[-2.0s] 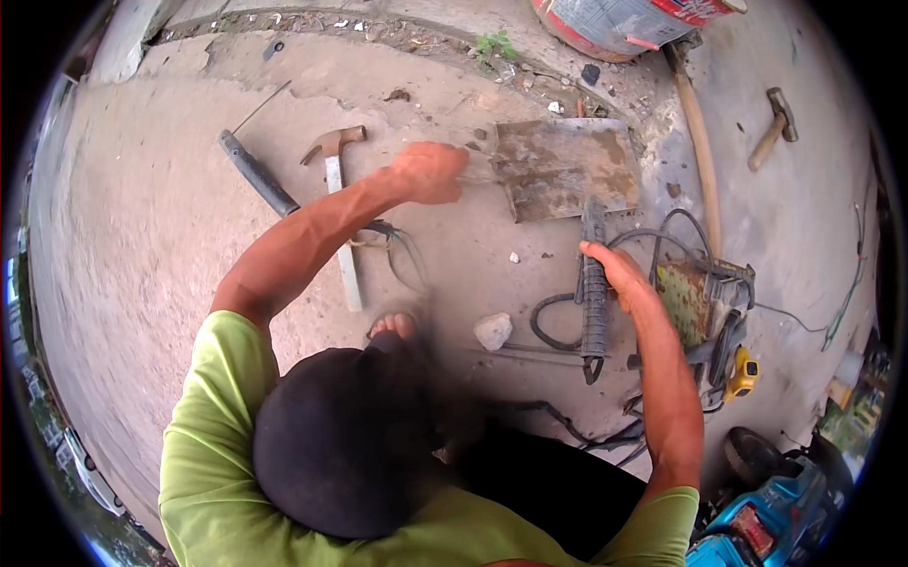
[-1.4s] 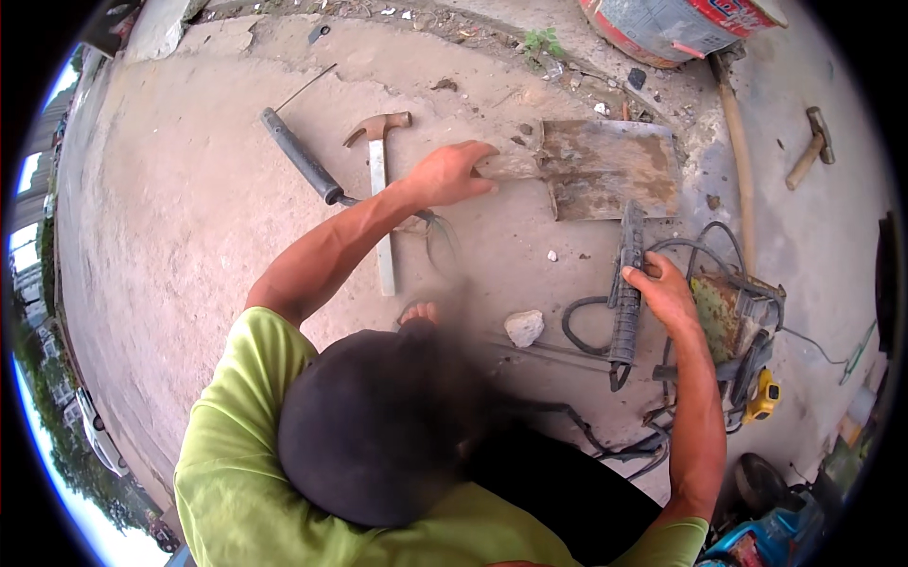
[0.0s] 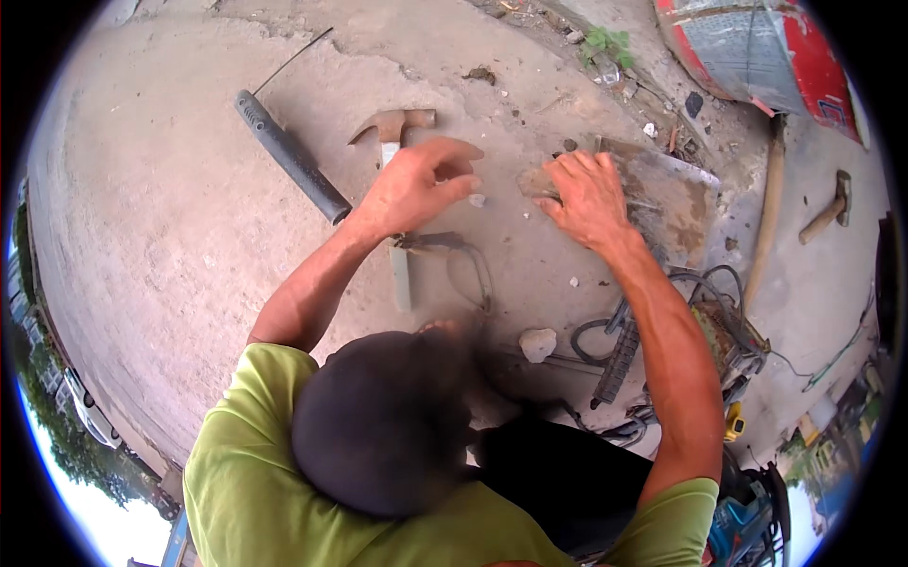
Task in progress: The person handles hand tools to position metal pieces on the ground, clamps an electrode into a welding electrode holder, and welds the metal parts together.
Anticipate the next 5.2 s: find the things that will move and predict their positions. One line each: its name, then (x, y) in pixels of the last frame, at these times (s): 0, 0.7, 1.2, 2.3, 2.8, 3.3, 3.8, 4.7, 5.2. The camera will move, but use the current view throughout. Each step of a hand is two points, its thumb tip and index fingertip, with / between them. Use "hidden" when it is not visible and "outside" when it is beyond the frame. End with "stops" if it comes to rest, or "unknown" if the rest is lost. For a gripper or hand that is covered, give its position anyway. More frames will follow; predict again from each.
rusty metal shovel head: (645, 201) (651, 227) (666, 237) (672, 233) (675, 212) (688, 218) (691, 253) (676, 193) (665, 111)
claw hammer with pale handle: (393, 159) (393, 159) (393, 159) (393, 159) (392, 189) (391, 184) (440, 68) (698, 221) (628, 154)
left hand: (474, 186)/(473, 159) (526, 191)/(533, 160) (528, 180)/(531, 148) (540, 159)/(546, 128) (438, 134)/(418, 124) (402, 156)/(374, 137) outside (585, 121)/(603, 98) (535, 3)/(519, 3)
right hand: (544, 205)/(550, 170) (546, 192)/(556, 171) (541, 181)/(554, 158) (554, 166)/(566, 134) (582, 131)/(601, 106) (611, 170)/(625, 145) (473, 252)/(499, 185) (680, 334)/(674, 319) (636, 285)/(635, 276)

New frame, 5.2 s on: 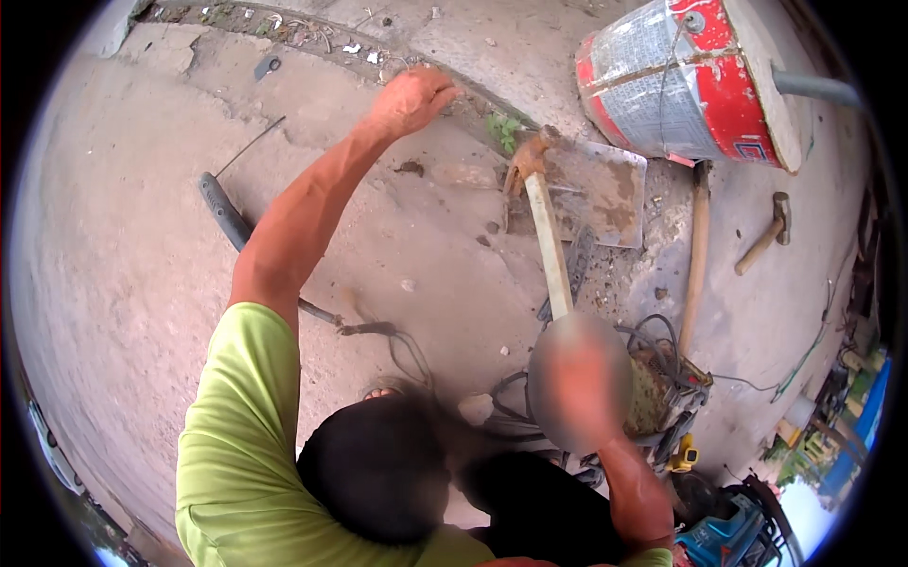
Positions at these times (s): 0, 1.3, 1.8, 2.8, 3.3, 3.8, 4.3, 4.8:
rusty metal shovel head: (575, 191) (575, 191) (573, 196) (603, 230) (618, 169) (614, 164) stops
ribbed gray welding ground clamp: (576, 269) (576, 269) (576, 269) (624, 217) (660, 77) (629, 52) stops
claw hammer with pale handle: (545, 227) (405, 203) (399, 220) (528, 217) (441, 203) (447, 208) (452, 220) (574, 313)
left hand: (458, 90)/(445, 89) (421, 161)/(416, 167) (414, 198)/(408, 190) (521, 275)/(520, 237) (457, 206)/(445, 183) (463, 202)/(454, 191) (459, 194)/(454, 187) (388, 252)/(380, 231)
right hand: (554, 348)/(555, 340) (601, 288)/(613, 269) (613, 266)/(609, 244) (672, 268)/(667, 251) (693, 201)/(688, 195) (695, 200)/(707, 180) (662, 238)/(665, 254) (555, 388)/(557, 389)

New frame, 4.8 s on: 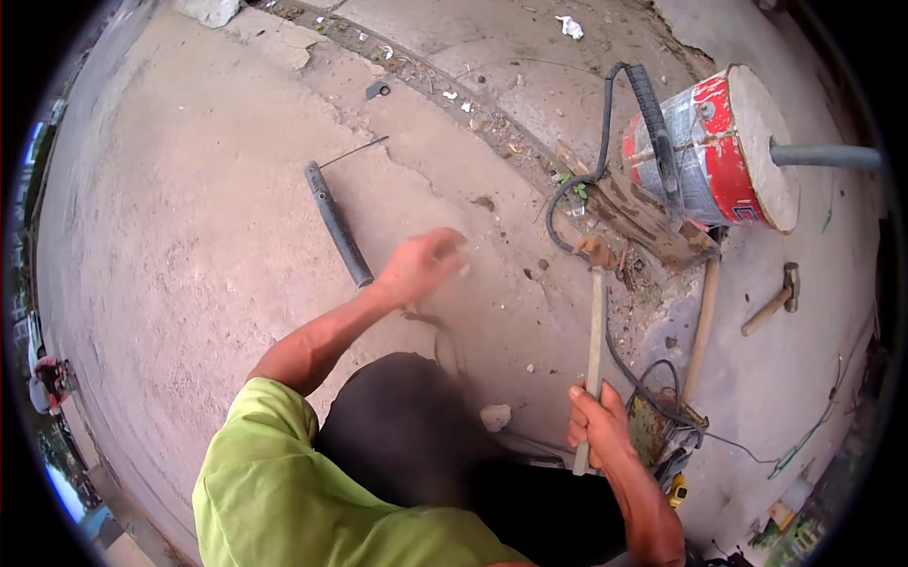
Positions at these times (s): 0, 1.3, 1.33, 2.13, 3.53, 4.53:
claw hammer with pale handle: (596, 333) (578, 285) (575, 274) (539, 209) (534, 198) (528, 209)
gray electrode holder with welding rod: (336, 224) (464, 78) (467, 77) (487, 89) outside (530, 68)
left hand: (460, 259)/(456, 243) (472, 112)/(467, 100) (471, 112)/(467, 101) (472, 123)/(472, 119) (480, 20)/(474, 20) (499, 70)/(500, 67)
right hand: (572, 389)/(573, 392) (562, 291)/(568, 299) (559, 280)/(565, 289) (530, 215)/(546, 215) (526, 201)/(533, 217) (530, 200)/(536, 213)

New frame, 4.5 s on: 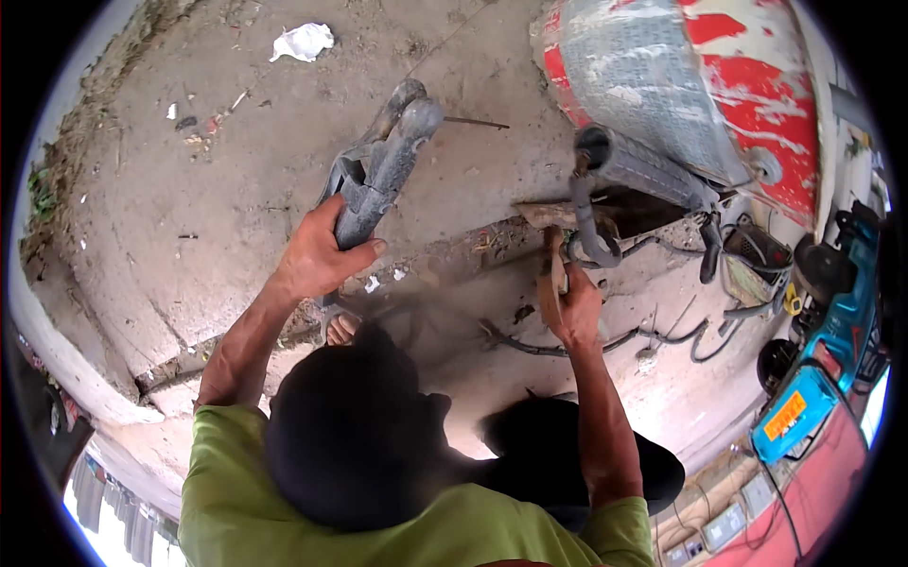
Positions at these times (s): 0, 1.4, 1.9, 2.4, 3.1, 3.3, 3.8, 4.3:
rusty metal shovel head: (624, 215) (624, 215) (621, 214) (622, 217) (596, 205) (605, 199) (626, 222) (626, 222)
gray electrode holder with welding rod: (375, 177) (338, 166) (338, 166) (338, 166) (338, 166) (338, 166) (338, 166) (334, 159)
left hand: (375, 246)/(361, 226) (409, 238)/(413, 243) (520, 202)/(526, 215) (521, 204)/(527, 218) (511, 228)/(512, 228) (510, 239)/(517, 209) (495, 243)/(500, 219) (345, 221)/(323, 206)
right hand: (549, 275)/(560, 270) (561, 265)/(564, 277) (552, 271)/(561, 266) (546, 270)/(555, 274) (555, 281)/(552, 252) (555, 287)/(554, 257) (552, 284)/(554, 289) (552, 285)/(551, 256)

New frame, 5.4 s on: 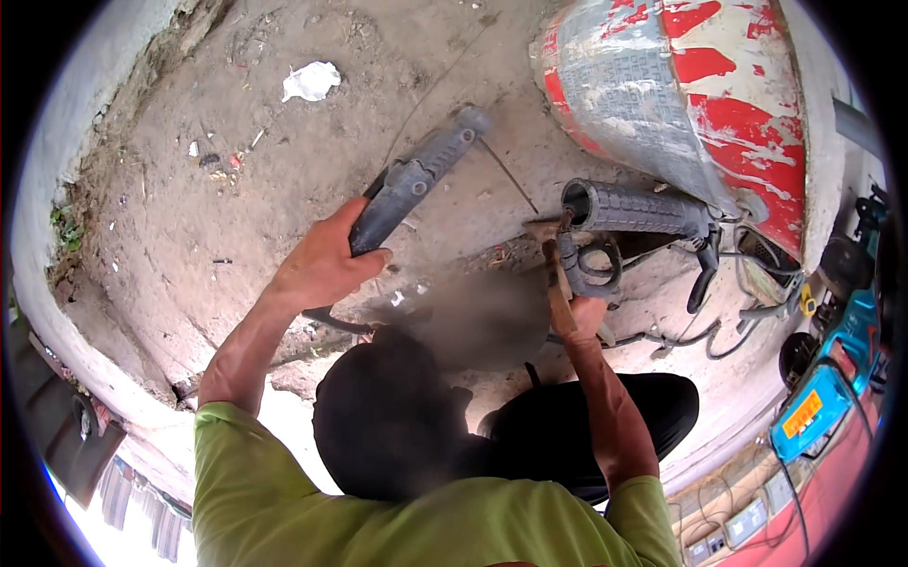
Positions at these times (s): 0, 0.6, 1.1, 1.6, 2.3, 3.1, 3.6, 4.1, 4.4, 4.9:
gray electrode holder with welding rod: (409, 184) (381, 186) (410, 200) (404, 193) (398, 205) (406, 210) (410, 212) (403, 197) (412, 207) (393, 218)
left hand: (380, 256)/(370, 215) (362, 250)/(359, 225) (378, 261)/(368, 233) (382, 263)/(367, 240) (377, 278)/(364, 252) (383, 279)/(366, 245) (384, 274)/(369, 242) (384, 269)/(370, 241) (388, 278)/(374, 251) (383, 286)/(366, 258)
right hand: (556, 284)/(559, 258) (530, 278)/(546, 277) (532, 282)/(552, 284) (532, 281)/(550, 279) (553, 284)/(555, 265) (557, 278)/(564, 273) (552, 284)/(561, 271) (551, 278)/(552, 256) stops

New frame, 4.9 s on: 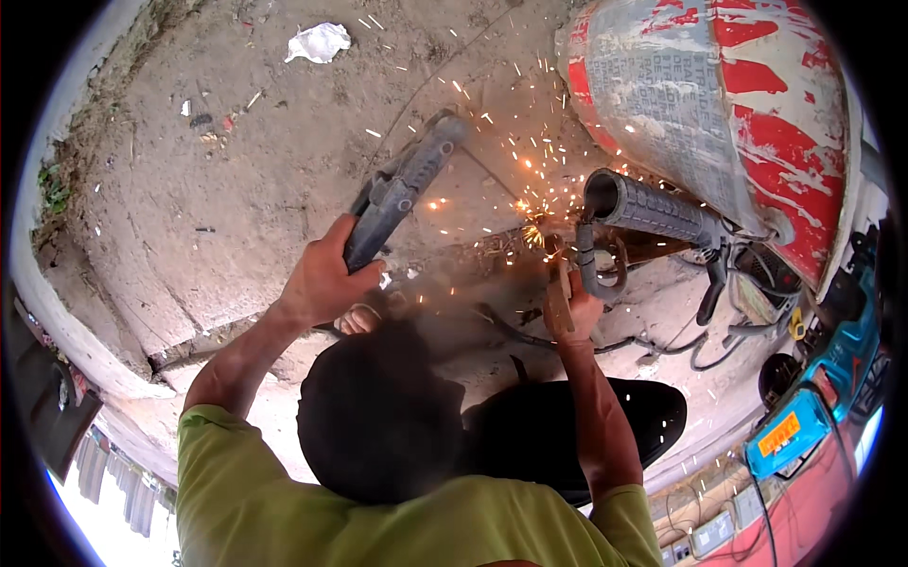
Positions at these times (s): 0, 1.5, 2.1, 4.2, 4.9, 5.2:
gray electrode holder with welding rod: (397, 196) (419, 212) (419, 211) (396, 194) (418, 214) (420, 214)
left hand: (379, 268)/(364, 235) (387, 277)/(369, 241) (389, 278)/(371, 243) (383, 270)/(365, 233) (395, 284)/(375, 248) (393, 282)/(375, 249)
right hand: (553, 282)/(559, 258) (558, 276)/(568, 283) (555, 279)/(566, 274) (554, 281)/(565, 281) stops

